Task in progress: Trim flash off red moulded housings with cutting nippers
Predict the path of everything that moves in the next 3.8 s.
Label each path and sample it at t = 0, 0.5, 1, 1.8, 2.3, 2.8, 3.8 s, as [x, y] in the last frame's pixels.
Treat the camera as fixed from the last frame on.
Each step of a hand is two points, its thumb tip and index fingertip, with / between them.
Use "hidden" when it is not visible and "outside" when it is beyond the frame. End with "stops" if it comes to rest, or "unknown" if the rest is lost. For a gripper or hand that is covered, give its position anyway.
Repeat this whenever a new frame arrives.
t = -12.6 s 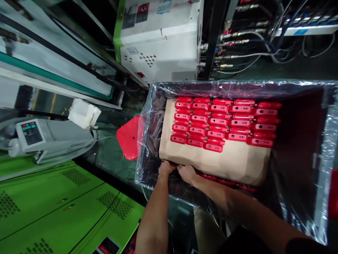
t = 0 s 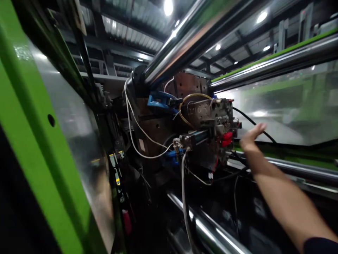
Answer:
right hand: [257, 117]/[263, 115] [271, 120]/[257, 114] unknown

